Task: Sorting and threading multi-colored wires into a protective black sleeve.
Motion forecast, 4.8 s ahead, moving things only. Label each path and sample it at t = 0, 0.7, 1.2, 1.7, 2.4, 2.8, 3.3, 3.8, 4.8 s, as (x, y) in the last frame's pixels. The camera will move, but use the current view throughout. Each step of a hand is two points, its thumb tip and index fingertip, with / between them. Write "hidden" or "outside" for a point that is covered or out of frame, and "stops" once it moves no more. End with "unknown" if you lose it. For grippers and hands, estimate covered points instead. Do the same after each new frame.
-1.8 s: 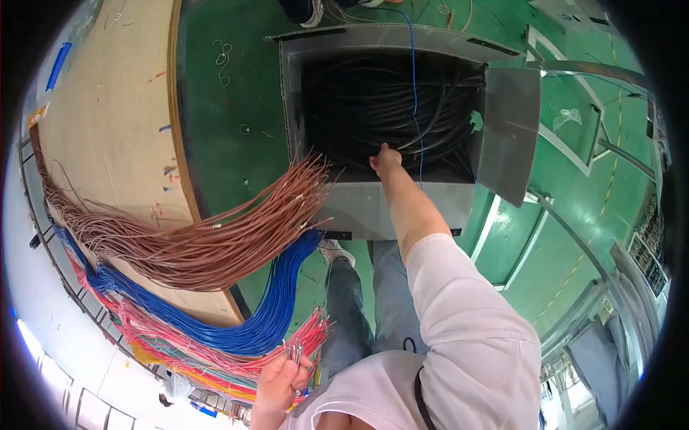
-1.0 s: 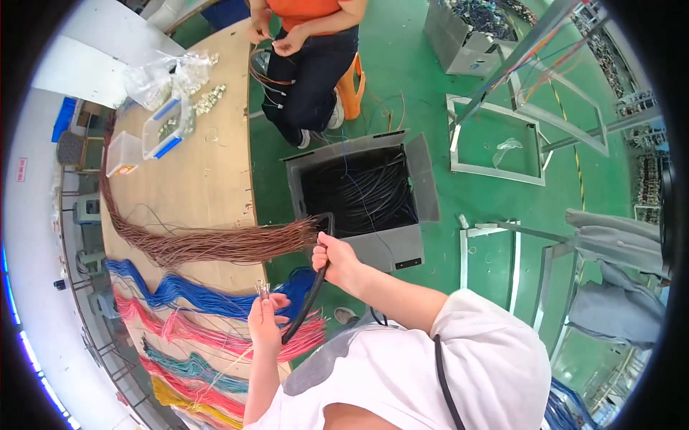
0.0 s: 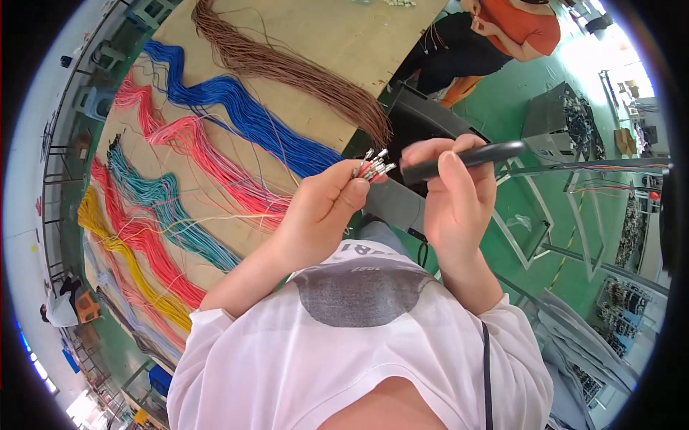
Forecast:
black protective sleeve: (479, 156) (396, 87) (436, 78) (384, 94) (384, 97) (402, 145) (412, 137) (428, 126) (452, 145)
bundle of multi-colored wires: (366, 172) (323, 192) (401, 137) (367, 169) (344, 187) (338, 191) (341, 187) stops
left hand: (364, 181)/(380, 182) (393, 163)/(384, 132) (396, 141)/(407, 161) (360, 143)/(373, 150) (333, 190)/(335, 192) (327, 199)/(331, 195) (331, 200)/(329, 184) (329, 198)/(332, 176) (335, 202)/(335, 181)
right hand: (449, 154)/(447, 143) (402, 151)/(398, 144) (418, 129)/(406, 108) (384, 153)/(374, 141) (405, 114)/(384, 146) (386, 144)/(370, 161) (388, 149)/(373, 156) (376, 149)/(377, 144) (376, 163)/(384, 150)

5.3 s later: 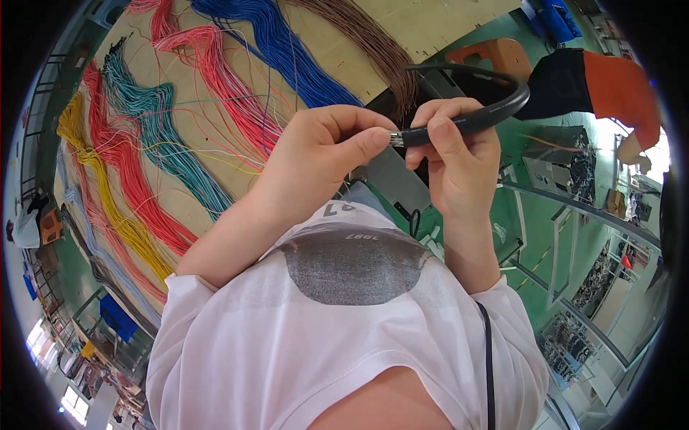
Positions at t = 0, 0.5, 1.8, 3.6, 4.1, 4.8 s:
black protective sleeve: (511, 102) (490, 97) (496, 112) (487, 94) (541, 200) (597, 353)
bundle of multi-colored wires: (393, 139) (388, 126) (397, 130) (422, 165) (404, 187) (503, 294)
left hand: (387, 138)/(390, 136) (389, 131)/(387, 118) (393, 134)/(388, 121) (395, 181)/(395, 184) (387, 189)/(385, 187) (534, 381)/(533, 373)
right hand: (443, 117)/(437, 119) (444, 103)/(436, 108) (448, 106)/(438, 114) (544, 108)/(523, 154) (504, 167)/(466, 197) (586, 377)/(570, 376)

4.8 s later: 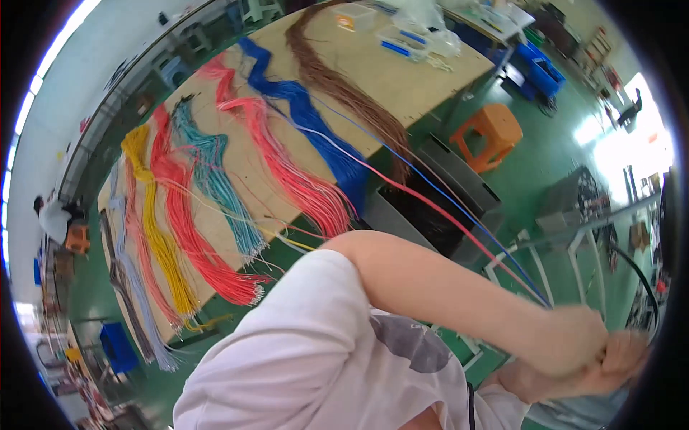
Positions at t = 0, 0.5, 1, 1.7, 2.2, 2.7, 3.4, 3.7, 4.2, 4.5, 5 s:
black protective sleeve: (644, 282) (585, 324) (581, 310) (542, 285) (508, 265) (562, 356) (568, 267) (529, 273) (548, 253) (541, 252) (554, 236)
bundle of multi-colored wires: (506, 269) (505, 306) (480, 254) (452, 246) (505, 252) (532, 300) (481, 264) (498, 269) (463, 253) (385, 252) (395, 180)
left hand: (581, 358)/(577, 349) (492, 303)/(473, 303) (471, 251)/(449, 254) (450, 268)/(449, 274) (454, 240)/(445, 238) (495, 308)/(480, 310) (485, 271)/(472, 278) (468, 275)/(454, 282) (462, 269)/(461, 265) (432, 237)/(428, 236) (350, 147)/(347, 148)
right hand: (647, 317)/(627, 334) (573, 295)/(545, 314) (556, 251)/(524, 266) (560, 237)/(529, 258) (615, 274)/(589, 297) (601, 284)/(586, 306) (568, 237)/(548, 268) (590, 271)/(569, 292) (541, 228)/(521, 261) (511, 215)/(484, 239) (540, 196)/(510, 235)

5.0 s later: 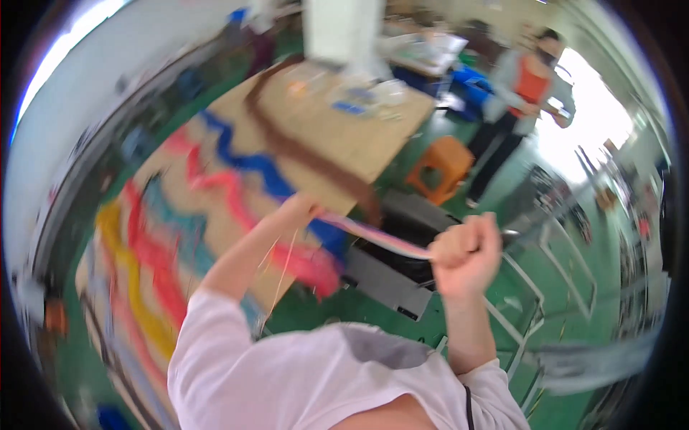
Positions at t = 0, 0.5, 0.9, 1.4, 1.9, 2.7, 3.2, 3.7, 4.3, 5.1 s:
black protective sleeve: (510, 236) (544, 255) (530, 276) (507, 308) (575, 313) (538, 315) (559, 274) (606, 247) (656, 206) (625, 154)
bundle of multi-colored wires: (371, 234) (467, 282) (473, 299) (532, 296) (505, 326) (549, 264) (545, 268) (620, 201) (628, 163) (584, 178)
left hand: (320, 213)/(317, 214) (369, 279)/(356, 283) (412, 298)/(402, 294) (500, 300)/(487, 313) (535, 301)/(520, 310) (522, 275)/(511, 277) (502, 280)/(496, 281) (556, 200)/(548, 207) (638, 168)/(635, 170) (604, 148)/(595, 151)
right hand: (492, 213)/(477, 248) (641, 263)/(631, 283) (623, 288)/(614, 306) (583, 282)/(574, 298) (575, 279)/(562, 300) (609, 246)/(602, 267) (612, 230)/(610, 247) (643, 220)/(635, 229) unknown

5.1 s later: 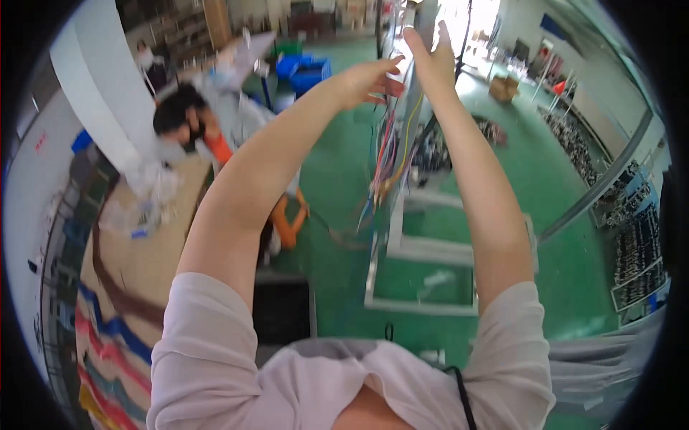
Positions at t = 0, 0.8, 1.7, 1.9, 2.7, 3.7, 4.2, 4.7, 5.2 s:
bundle of multi-colored wires: (393, 140) (402, 325) (402, 325) (402, 325) (402, 325) hidden hidden hidden hidden
blue wire with black connector: hidden hidden hidden hidden hidden hidden outside (230, 429) (242, 408)
left hand: (403, 62)/(400, 76) (326, 354)/(327, 356) outside unknown
right hand: (406, 35)/(433, 27) (361, 345)/(391, 326) unknown

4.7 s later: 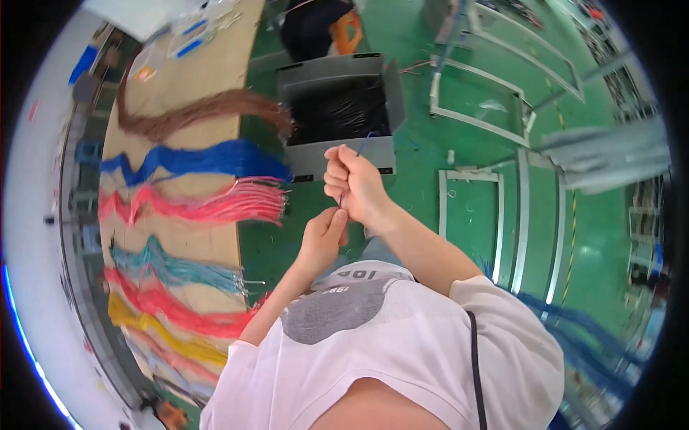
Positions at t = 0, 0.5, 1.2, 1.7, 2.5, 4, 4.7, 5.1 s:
blue wire with black connector: (342, 193) (336, 191) (322, 135) (241, 124) hidden (284, 130) (313, 138) (302, 142)
single brown wire: hidden hidden hidden hidden (258, 84) (264, 115) (257, 148) (255, 165)
single blue wire: hidden hidden hidden hidden hidden hidden (267, 182) (313, 153)
left hand: (333, 215)/(335, 221) (263, 293)/(263, 298) (303, 168)/(306, 181) (248, 94)/(246, 90) (254, 88)/(254, 86) (252, 158)/(250, 150) (253, 197)/(255, 199) (242, 214)/(239, 205)
right hand: (353, 143)/(341, 153) (403, 93)/(395, 95) (357, 77)/(347, 79) (321, 25)/(305, 36) (285, 32)/(255, 59) (311, 71)/(310, 80) (280, 148)/(270, 156) (337, 99)/(331, 111)

